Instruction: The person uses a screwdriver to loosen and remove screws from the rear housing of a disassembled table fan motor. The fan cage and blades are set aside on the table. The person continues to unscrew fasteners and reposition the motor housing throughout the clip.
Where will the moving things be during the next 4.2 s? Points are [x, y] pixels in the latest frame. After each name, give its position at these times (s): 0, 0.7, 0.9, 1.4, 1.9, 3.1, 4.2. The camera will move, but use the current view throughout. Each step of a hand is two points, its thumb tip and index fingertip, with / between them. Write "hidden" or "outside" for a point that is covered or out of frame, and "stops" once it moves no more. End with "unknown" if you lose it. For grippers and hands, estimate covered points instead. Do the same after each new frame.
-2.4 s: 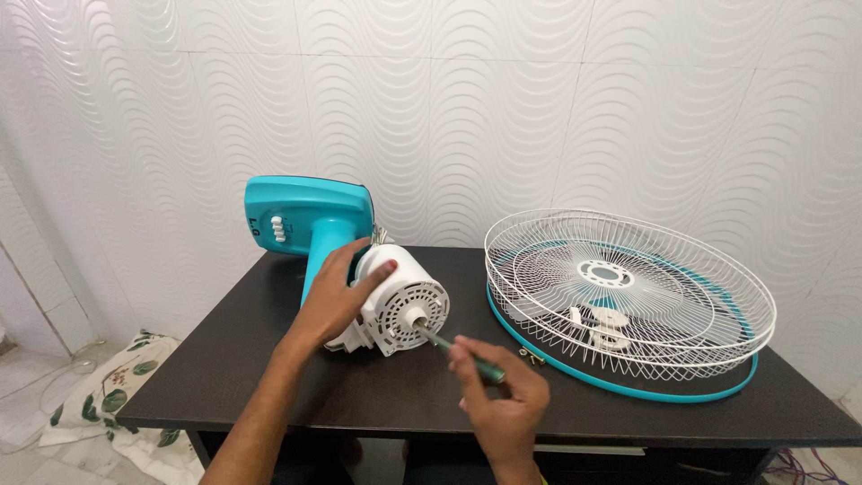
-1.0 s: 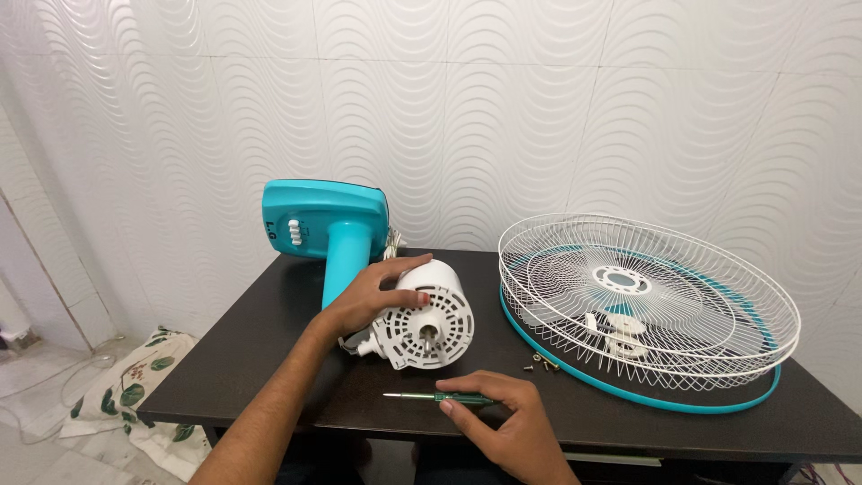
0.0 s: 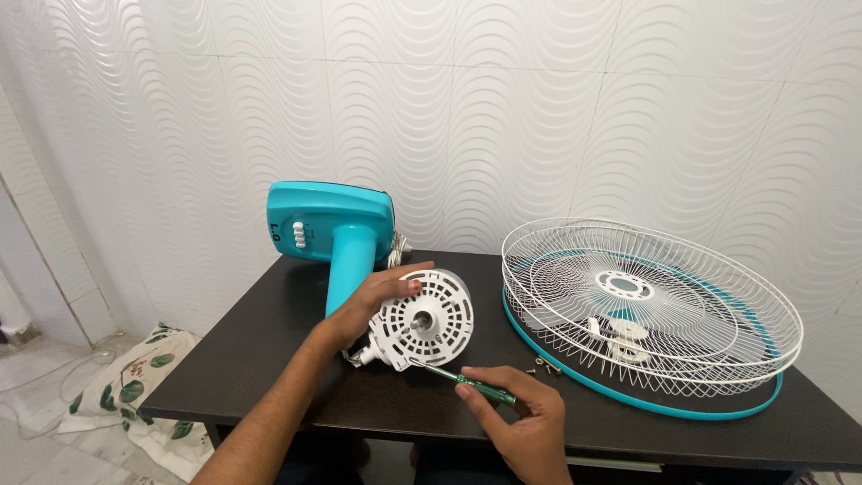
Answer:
green-handled screwdriver: [467, 383] [464, 394] [460, 399] [461, 396] [459, 392] [451, 392] [446, 385]
white fan motor housing: [422, 317] [438, 313] stops
left hand: [418, 287]/[427, 264] [451, 315]/[426, 260] [426, 285]/[421, 259] [405, 317]/[402, 303] [378, 320]/[387, 354] [440, 357]/[443, 382] [443, 355]/[433, 387]
right hand: [463, 392]/[465, 376] [459, 398]/[468, 381] [457, 405]/[465, 398] [456, 399]/[466, 393] [455, 392]/[463, 394] [449, 404]/[471, 398] [446, 417]/[447, 404]

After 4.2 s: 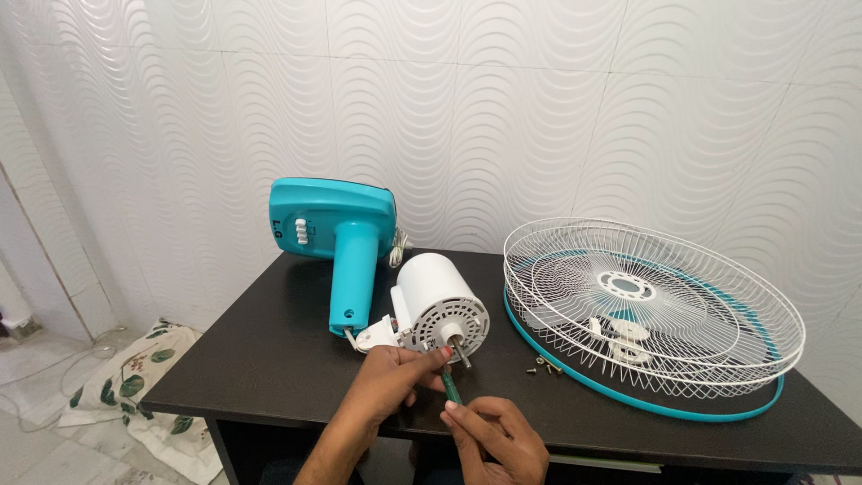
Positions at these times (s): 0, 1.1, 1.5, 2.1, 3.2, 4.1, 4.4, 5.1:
left hand: [447, 353]/[436, 386] [448, 356]/[439, 385] [454, 378]/[442, 395] [445, 371]/[451, 388] [454, 375]/[446, 401] stops
right hand: [449, 416]/[451, 403] [453, 417]/[471, 429] [450, 423]/[469, 439] [449, 418]/[467, 412] [462, 414]/[470, 414] [461, 415]/[472, 406] [469, 413]/[464, 403] [460, 414]/[467, 407]

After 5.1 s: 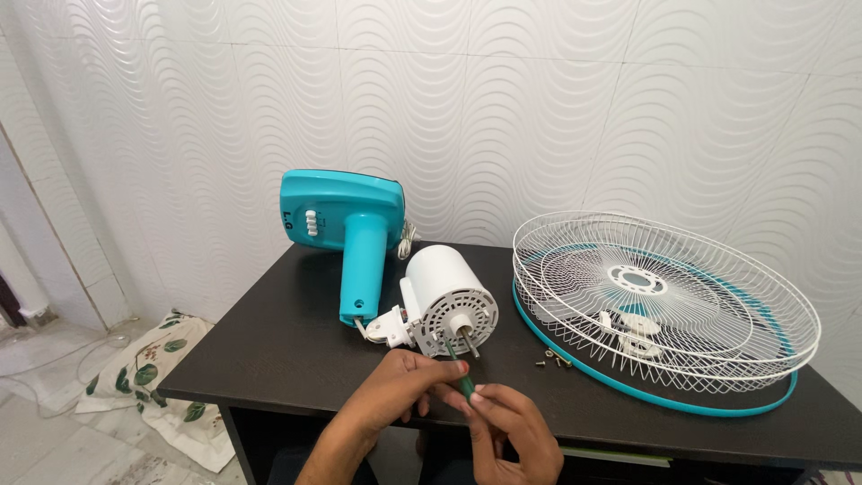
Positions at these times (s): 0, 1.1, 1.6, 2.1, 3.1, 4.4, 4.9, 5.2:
left hand: [462, 367]/[453, 396] [461, 366]/[454, 395] [462, 366]/[454, 395] [464, 370]/[454, 399] [457, 361]/[454, 391] [462, 362]/[456, 394] [452, 392]/[462, 363] [459, 386]/[455, 360]
right hand: [468, 407]/[475, 400] [465, 407]/[479, 395] [454, 414]/[478, 393] [466, 413]/[474, 392] [462, 404]/[474, 391] [463, 399]/[480, 390] [474, 396]/[472, 379] [457, 397]/[480, 375]

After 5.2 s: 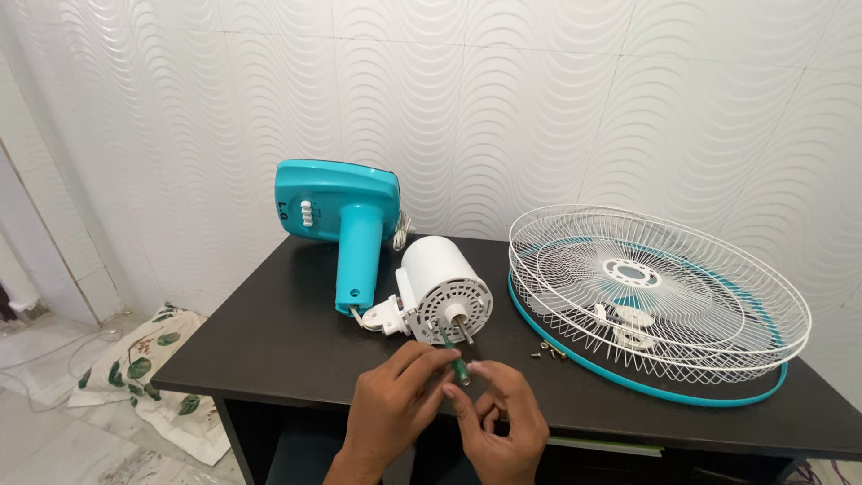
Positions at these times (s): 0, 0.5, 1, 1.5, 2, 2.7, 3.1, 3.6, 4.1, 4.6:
green-handled screwdriver: [457, 361] [453, 361] [454, 363] [453, 368] [454, 375] [452, 380] [450, 379] [455, 371] [460, 364] [454, 361]
left hand: [455, 378]/[452, 352] [453, 379]/[452, 350] [451, 377]/[452, 350] [452, 382]/[453, 355] [450, 385]/[451, 361] [453, 394]/[458, 379] [444, 391]/[449, 370] [453, 381]/[452, 358] [454, 382]/[455, 351] [452, 379]/[451, 348]
right hand: [453, 389]/[476, 367] [452, 389]/[465, 369] [455, 393]/[463, 377] [460, 398]/[468, 381] [460, 402]/[467, 388] [468, 406]/[467, 396] [463, 396]/[465, 390] [461, 403]/[470, 388] [471, 392]/[477, 378] [461, 389]/[472, 374]

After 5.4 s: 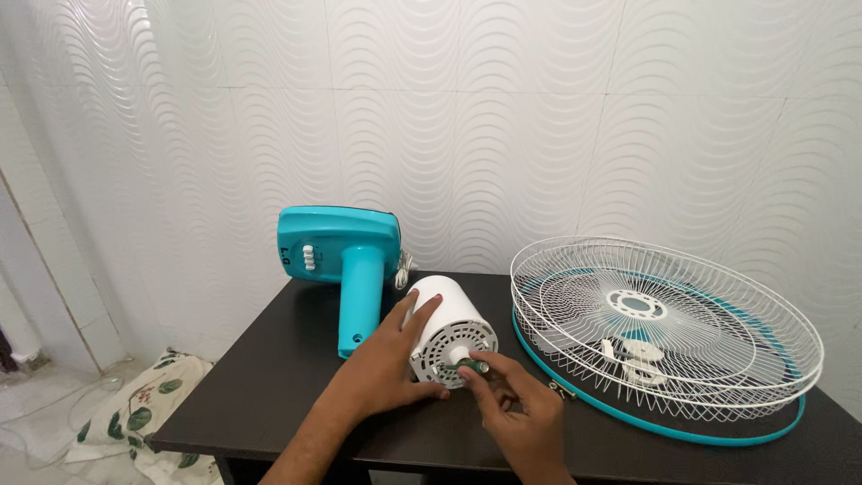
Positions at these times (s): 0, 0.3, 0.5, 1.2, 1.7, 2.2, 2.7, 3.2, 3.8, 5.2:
green-handled screwdriver: [466, 365] [469, 363] [478, 358] [470, 359] [473, 348] [474, 352] [473, 356] [473, 358] [470, 341] [453, 409]
left hand: [450, 401]/[440, 294] [451, 394]/[436, 294] [454, 393]/[433, 294] [446, 375]/[429, 296] [447, 372]/[435, 322] [443, 373]/[431, 372] [443, 370]/[433, 360] [441, 369]/[431, 360] [444, 373]/[432, 365] [448, 382]/[447, 401]
right hand: [466, 379]/[475, 355] [471, 376]/[481, 357] [484, 371]/[492, 353] [479, 366]/[474, 351] [475, 359]/[478, 341] [472, 364]/[475, 345] [470, 368]/[475, 350] [469, 367]/[477, 352] [473, 344]/[469, 335] [447, 418]/[458, 425]

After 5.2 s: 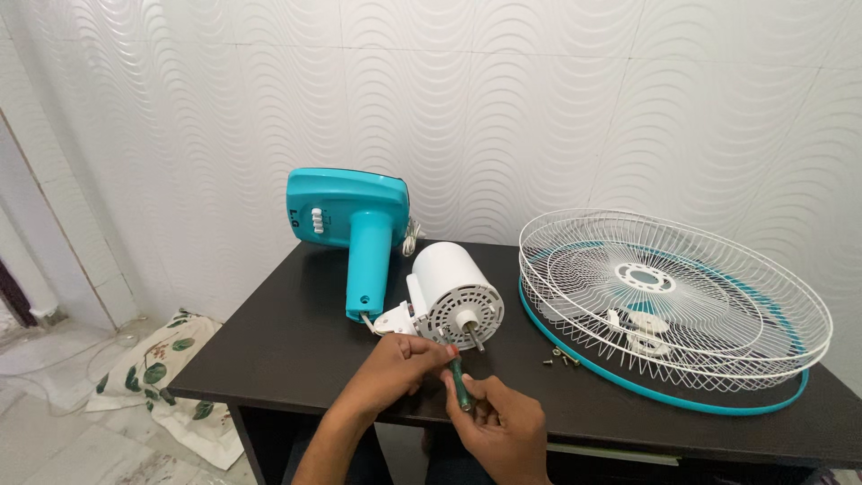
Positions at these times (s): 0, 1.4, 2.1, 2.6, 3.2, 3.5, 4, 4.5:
left hand: [453, 351]/[451, 370] [458, 346]/[453, 365] [460, 353]/[457, 374] [461, 358]/[450, 387] stops
right hand: [451, 386]/[462, 393] [443, 403]/[465, 391] [449, 405]/[468, 398] [450, 411]/[471, 387] [457, 404]/[473, 396] [470, 404]/[465, 386] stops

